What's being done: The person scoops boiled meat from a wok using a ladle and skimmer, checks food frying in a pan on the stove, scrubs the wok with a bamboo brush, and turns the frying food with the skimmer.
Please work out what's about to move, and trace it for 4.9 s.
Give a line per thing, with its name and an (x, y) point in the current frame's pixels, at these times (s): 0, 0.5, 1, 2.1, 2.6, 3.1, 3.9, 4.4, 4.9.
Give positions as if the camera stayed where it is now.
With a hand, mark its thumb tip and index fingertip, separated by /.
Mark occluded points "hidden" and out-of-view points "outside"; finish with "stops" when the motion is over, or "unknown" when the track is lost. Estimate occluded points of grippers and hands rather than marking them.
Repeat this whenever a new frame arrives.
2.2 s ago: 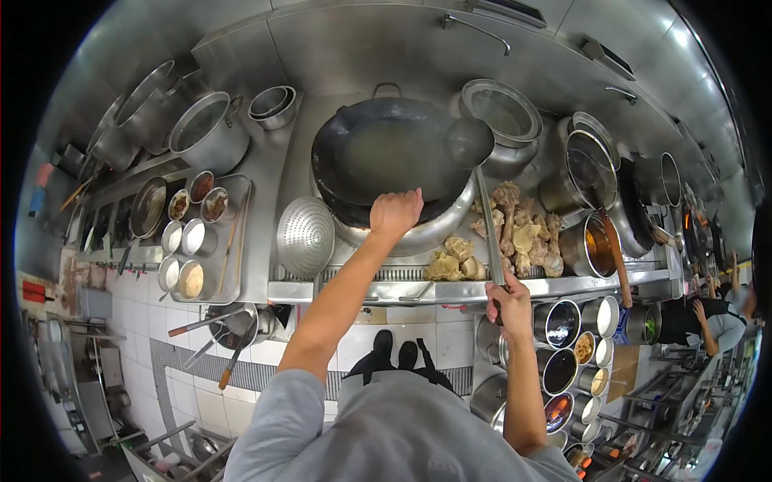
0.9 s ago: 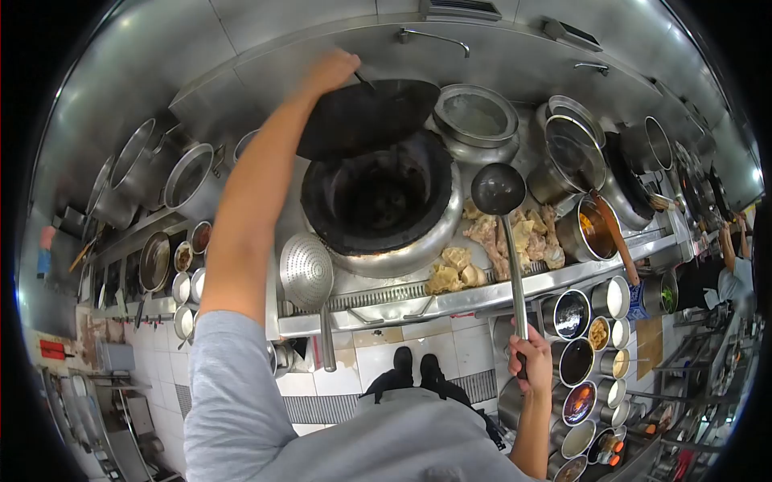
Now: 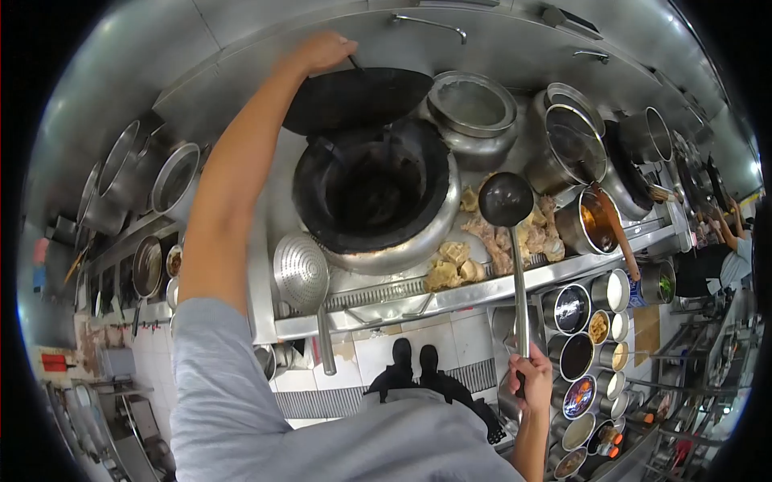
large black wok: (358, 100) (350, 164) (368, 186) (373, 188) (373, 188) (373, 188) (373, 188) (371, 185) (376, 153)
long-handled metal ladle: (515, 247) (520, 236) (515, 129) (474, 220) (424, 160) (490, 119) (513, 188) (464, 213) (546, 187)
left hand: (360, 45)/(340, 55) (390, 210)/(374, 219) (398, 241)/(387, 248) (402, 292)/(396, 275) (398, 289)/(390, 274) (404, 267)/(395, 251) (395, 264)/(391, 247) (397, 255)/(392, 246) (371, 150)/(357, 163)
right hand: (515, 358)/(514, 344) (524, 343)/(522, 337) (522, 189)/(527, 188) (544, 261)/(530, 255) (467, 236)/(465, 221) (507, 129)/(506, 133) (562, 238)/(552, 233) (526, 274)/(515, 265) (574, 304)/(568, 288)

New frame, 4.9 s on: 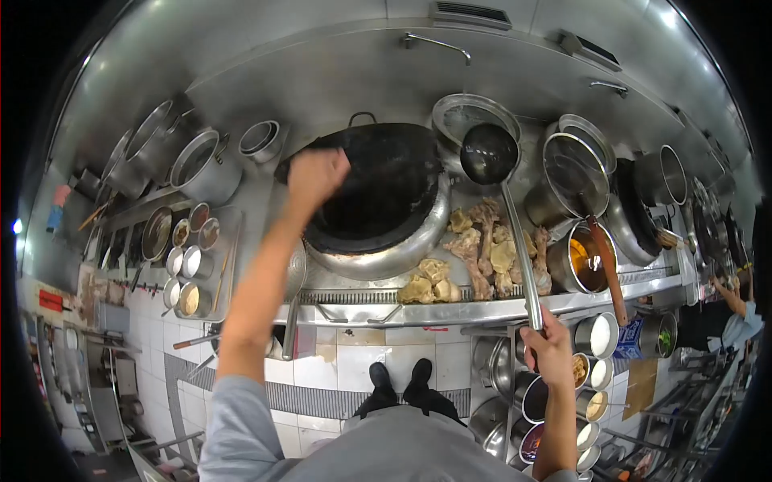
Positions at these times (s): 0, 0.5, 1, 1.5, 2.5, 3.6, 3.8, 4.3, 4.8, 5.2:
large black wok: (362, 161) (358, 111) (361, 190) (361, 187) stops
long-handled metal ladle: (509, 205) (522, 263) (514, 159) (497, 156) (443, 249) (495, 152) (493, 156) (440, 206) (402, 167) (492, 139)
left hand: (344, 156)/(333, 166) (344, 65)/(329, 66) (352, 238)/(341, 250) (358, 245)/(346, 253) (350, 280)/(342, 257) (358, 465)/(358, 463) (361, 460)/(361, 458) (337, 438)/(337, 438) (370, 477)/(370, 476) (371, 473)/(371, 472)
right hand: (526, 333)/(523, 316) (518, 378)/(519, 356) (530, 239)/(535, 226) (523, 181)/(517, 184) (515, 329)/(500, 318) (511, 162)/(505, 166) (526, 174)/(516, 176) (507, 235)/(491, 238) (453, 247)/(455, 227) (504, 164)/(506, 166)

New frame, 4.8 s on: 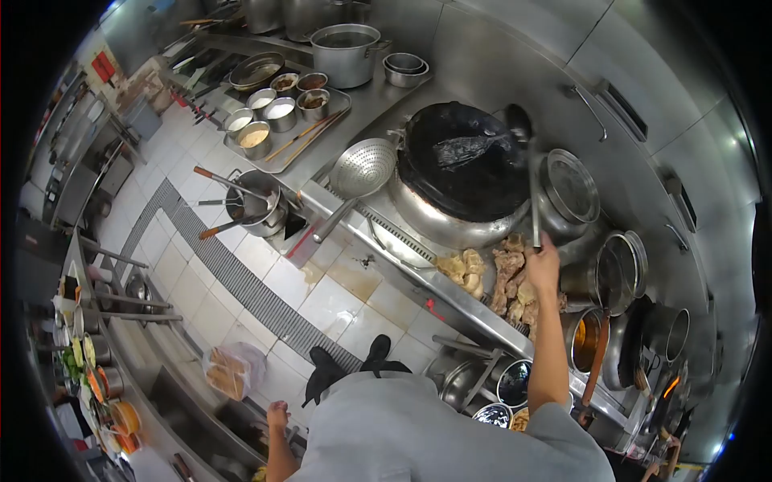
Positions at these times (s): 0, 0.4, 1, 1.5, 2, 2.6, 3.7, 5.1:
long-handled metal ladle: (532, 166) (583, 202) (576, 160) (581, 188) (584, 202) (591, 192) (573, 244) (597, 206)
left hand: (285, 404)/(284, 403) (289, 400)/(288, 399) (293, 400)/(293, 400) (298, 403)/(297, 403) (286, 395)/(285, 394) (281, 391)/(281, 390) (286, 366)/(285, 365) (290, 416)/(291, 417)
right hand: (526, 246)/(534, 235) (580, 225)/(579, 228) (593, 172)/(587, 174) (577, 224)/(580, 227) (593, 207)/(583, 209) (586, 221)/(586, 224) (602, 299)/(591, 294) (577, 270)/(586, 261)

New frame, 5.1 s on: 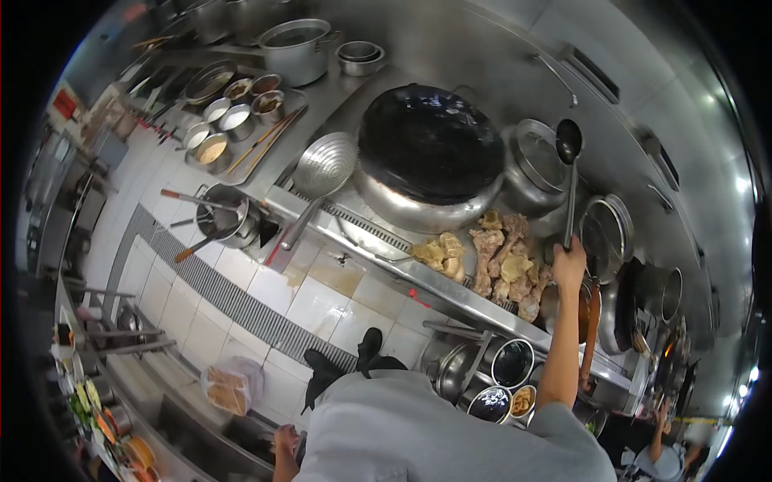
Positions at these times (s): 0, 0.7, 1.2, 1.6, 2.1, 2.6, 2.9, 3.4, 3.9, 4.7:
long-handled metal ladle: (573, 175) (301, 201) (302, 193) (298, 194) (249, 186) (243, 172) (243, 172) hidden hidden hidden
left hand: (293, 424)/(294, 425) (261, 388)/(260, 386) (271, 427)/(271, 427) (244, 417)/(249, 417) (160, 351)/(163, 351) (105, 285)/(105, 282) (89, 249)/(90, 245) (101, 274)/(102, 273) (72, 238)/(73, 238) (78, 196)/(80, 197)
right hand: (559, 244)/(568, 234) (288, 254)/(290, 260) (263, 239)/(268, 238) (255, 246)/(282, 227) (209, 210)/(222, 193) (95, 186)/(97, 167) (96, 185)/(99, 169) (85, 165)/(87, 160) (141, 141)/(143, 143) (156, 123)/(158, 124)

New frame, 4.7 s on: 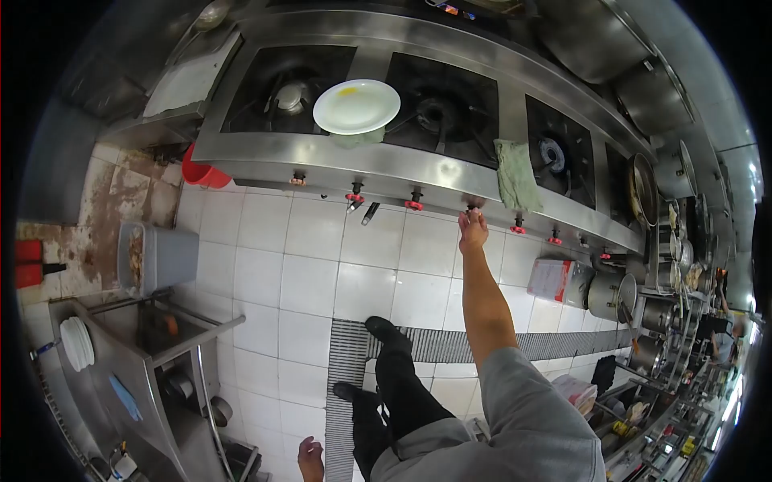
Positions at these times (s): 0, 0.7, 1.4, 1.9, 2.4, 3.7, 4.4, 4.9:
left hand: (318, 447)/(312, 439) (324, 450)/(320, 444) (327, 460)/(322, 454) (334, 465)/(329, 458) (331, 456)/(325, 450) (376, 465)/(377, 460) (348, 450)/(356, 444) (321, 467)/(329, 459)
right hand: (476, 209)/(473, 210) (477, 209)/(473, 211) (452, 230)/(457, 238) (473, 209)/(477, 211) (472, 210)/(474, 210) outside/(144, 471) unknown

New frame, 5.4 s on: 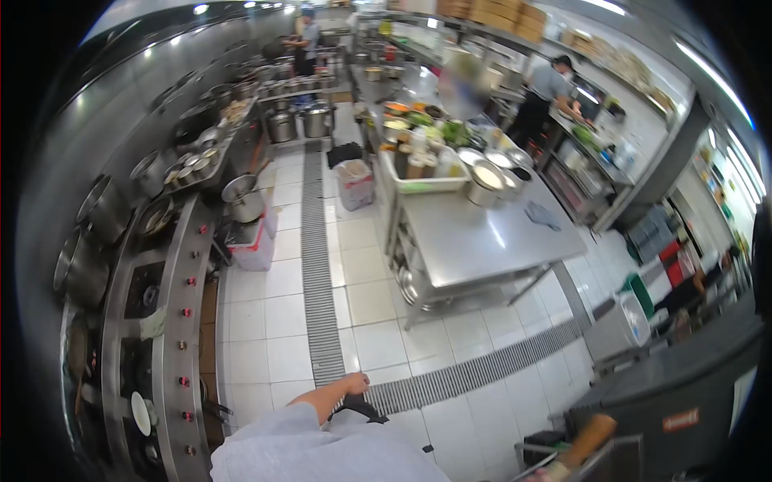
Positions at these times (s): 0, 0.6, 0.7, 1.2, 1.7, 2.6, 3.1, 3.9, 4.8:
bamboo wok brush: (581, 447) (410, 267) (390, 247) (334, 189) (333, 156) (231, 78) (208, 108) (204, 96) (199, 108)
left hand: (369, 390)/(367, 385) (278, 296)/(278, 297) (269, 283)/(269, 284) (254, 237)/(254, 240) (277, 127)/(278, 128) (235, 94)/(232, 93) (223, 109)/(216, 109) stops
right hand: (552, 481)/(559, 473) (394, 363)/(403, 370) (386, 346)/(395, 354) (340, 206)/(354, 208) (342, 163)/(345, 170) (240, 82)/(239, 81) (215, 111)/(211, 112) (208, 97)/(206, 99) (200, 113)/(201, 116)

